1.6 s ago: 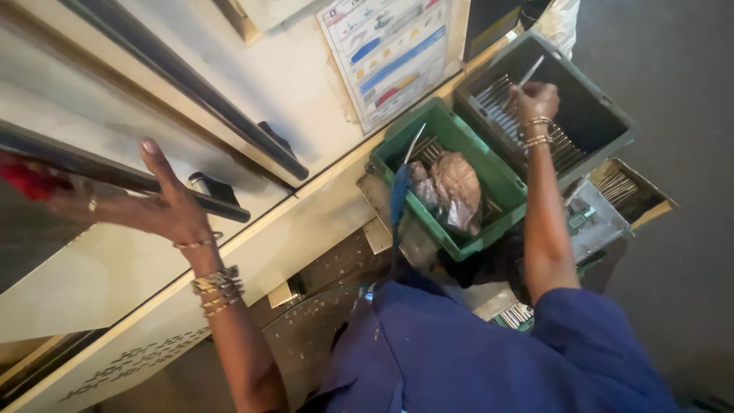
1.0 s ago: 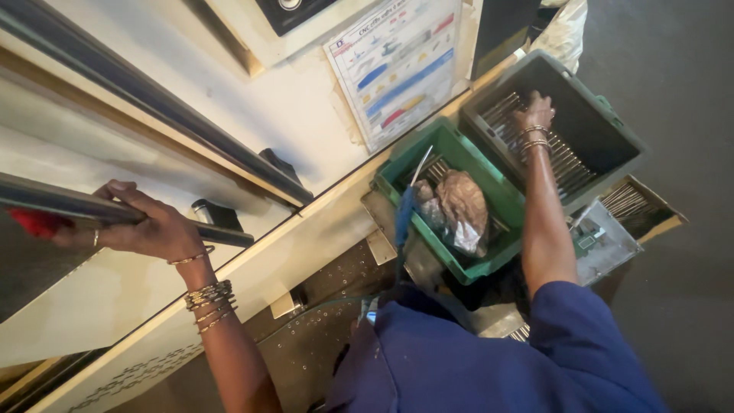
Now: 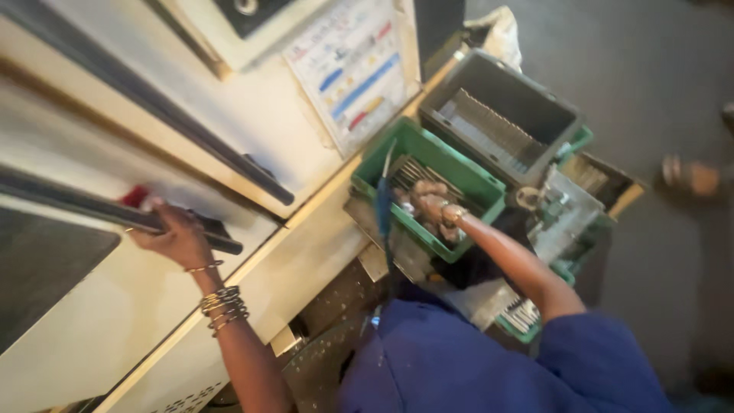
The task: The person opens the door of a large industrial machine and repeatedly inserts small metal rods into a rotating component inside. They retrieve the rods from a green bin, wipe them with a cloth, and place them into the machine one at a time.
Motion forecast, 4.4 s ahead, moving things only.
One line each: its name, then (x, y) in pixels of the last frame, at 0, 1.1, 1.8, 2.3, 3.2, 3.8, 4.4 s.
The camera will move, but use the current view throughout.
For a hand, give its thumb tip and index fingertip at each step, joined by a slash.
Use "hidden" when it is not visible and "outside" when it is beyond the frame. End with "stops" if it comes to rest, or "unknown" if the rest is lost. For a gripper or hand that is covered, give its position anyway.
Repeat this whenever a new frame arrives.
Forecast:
cream sliding machine door with window and black handle: (63, 247) outside outside outside (73, 248) (96, 258) (74, 246)
stained pinkish cloth: (429, 206) (431, 204) (434, 207) (432, 209) (416, 183) stops
left hand: (160, 195)/(131, 196) (173, 190)/(186, 191) (174, 191)/(186, 194) (175, 191)/(187, 192) (178, 189)/(189, 192) (177, 195)/(187, 200) (174, 190)/(186, 195)
right hand: (419, 207)/(420, 199) (418, 194)/(419, 192) (411, 195)/(429, 187) (417, 180)/(427, 186) (419, 174)/(421, 150) (422, 204)/(424, 169) (431, 195)/(434, 189)

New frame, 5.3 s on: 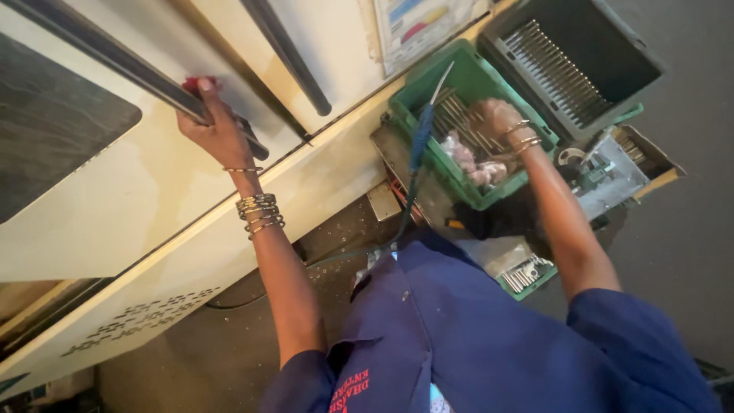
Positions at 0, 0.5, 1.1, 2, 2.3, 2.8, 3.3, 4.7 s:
cream sliding machine door with window and black handle: (75, 132) (37, 119) outside outside outside outside (10, 109) (10, 109)
small shiny metal rod: hidden hidden hidden (460, 108) (454, 134) (425, 172) (406, 210) (360, 218)
left hand: (204, 81)/(208, 84) (199, 88)/(205, 93) (191, 82)/(197, 88) (201, 85)/(205, 93) (207, 82)/(207, 87) (218, 76)/(216, 77) (361, 220)/(361, 207) (358, 239)/(367, 267)
right hand: (471, 128)/(472, 114) (451, 117)/(455, 114) (463, 133)/(464, 128) (489, 100)/(493, 89) (484, 126)/(484, 110) (444, 166)/(431, 155) (415, 200)/(417, 188) (465, 130)/(472, 143)

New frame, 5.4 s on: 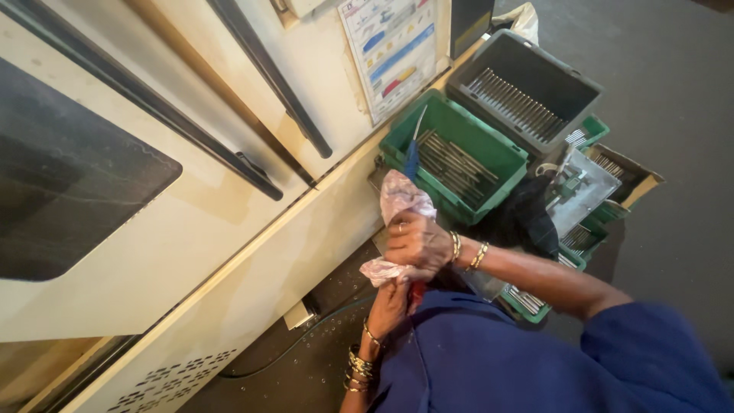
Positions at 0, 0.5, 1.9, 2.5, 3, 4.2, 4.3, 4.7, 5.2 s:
cream sliding machine door with window and black handle: (92, 172) (92, 172) (92, 172) (92, 172) (92, 172) (92, 172) (92, 172) (92, 172) (14, 163)
small shiny metal rod: (385, 249) (398, 251) hidden (331, 281) (294, 268) (382, 253) (384, 250) (396, 219) (477, 178)
stained pinkish cloth: (401, 224) (396, 183) (381, 284) (372, 294) (615, 173) (475, 264) stops
left hand: (405, 273)/(415, 299) (390, 277)/(402, 305) (345, 266)/(355, 249) (290, 275)/(308, 248) (253, 275)/(270, 249) (389, 249)/(380, 225) (389, 250)/(379, 227) (382, 249)/(358, 211) (198, 115)/(145, 105)
right hand: (397, 282)/(394, 256) (383, 223)/(385, 208) (367, 266)/(359, 258) (361, 291)/(371, 294) (506, 187)/(522, 181) (404, 228)/(385, 222) (401, 227)/(383, 222) (418, 200)/(406, 203) (467, 174)/(469, 171)

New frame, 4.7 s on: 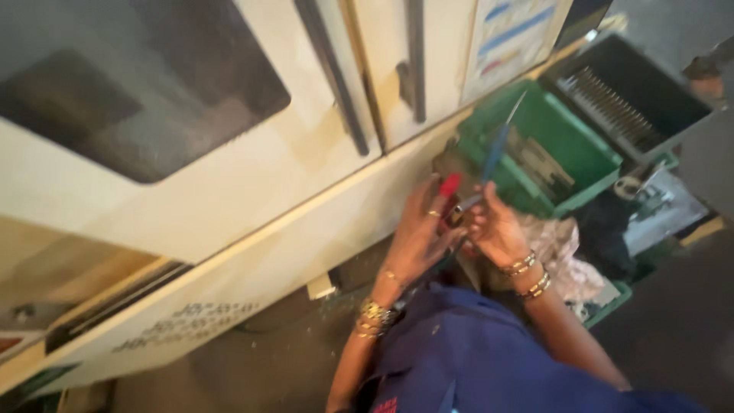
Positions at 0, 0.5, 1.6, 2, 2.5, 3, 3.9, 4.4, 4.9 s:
cream sliding machine door with window and black handle: (178, 86) (152, 80) (168, 102) (174, 108) (194, 108) (217, 102) (221, 93) (222, 99) (220, 100)
small shiny metal rod: (468, 204) (550, 181) (526, 186) (524, 186) (524, 184) (521, 180) (526, 175) stops
left hand: (460, 228)/(448, 186) (322, 59)/(274, 41) (287, 57)/(299, 73) (286, 63)/(298, 77) (294, 65)/(306, 83) (308, 56)/(318, 82) (311, 49)/(319, 74) stops
right hand: (495, 189)/(481, 190) (541, 175)/(542, 173) (514, 182)/(516, 184) (514, 181)/(516, 189) (516, 178)/(524, 180) (514, 175)/(519, 182) (518, 172)/(522, 183) stops

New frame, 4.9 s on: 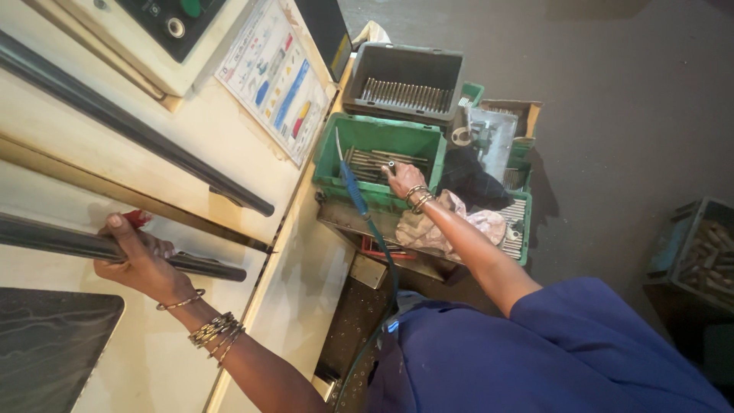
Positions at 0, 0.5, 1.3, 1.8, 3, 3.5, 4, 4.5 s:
cream sliding machine door with window and black handle: (69, 310) (16, 345) outside outside outside outside outside outside
left hand: (112, 213)/(143, 225) (122, 216)/(143, 217) (124, 208)/(148, 207) (126, 207)/(147, 209) (130, 206)/(148, 210) (134, 204)/(152, 208) (137, 200)/(158, 203) (139, 199)/(160, 204)
right hand: (384, 168)/(394, 171) (386, 164)/(399, 166) (388, 159)/(398, 158) stops

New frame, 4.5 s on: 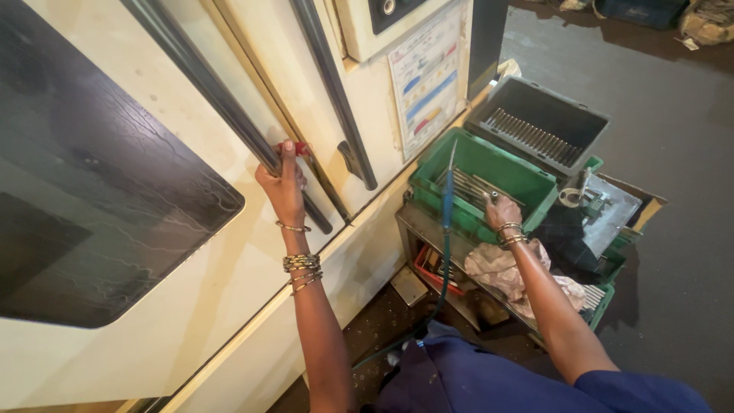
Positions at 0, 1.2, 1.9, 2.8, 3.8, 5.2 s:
cream sliding machine door with window and black handle: (133, 193) (136, 196) (129, 190) (125, 322) outside outside
small shiny metal rod: (494, 196) (496, 194) (494, 196) (503, 191) (206, 186) (163, 151)
left hand: (288, 142)/(297, 153) (286, 144)/(296, 152) (290, 144)/(301, 150) (167, 270)/(185, 273) (70, 332)/(96, 327) (70, 343)/(97, 336)
right hand: (483, 191)/(495, 197) (484, 189)/(496, 195) (483, 191)/(495, 196) (493, 198)/(492, 192) (210, 183)/(210, 185) (157, 145)/(163, 146)

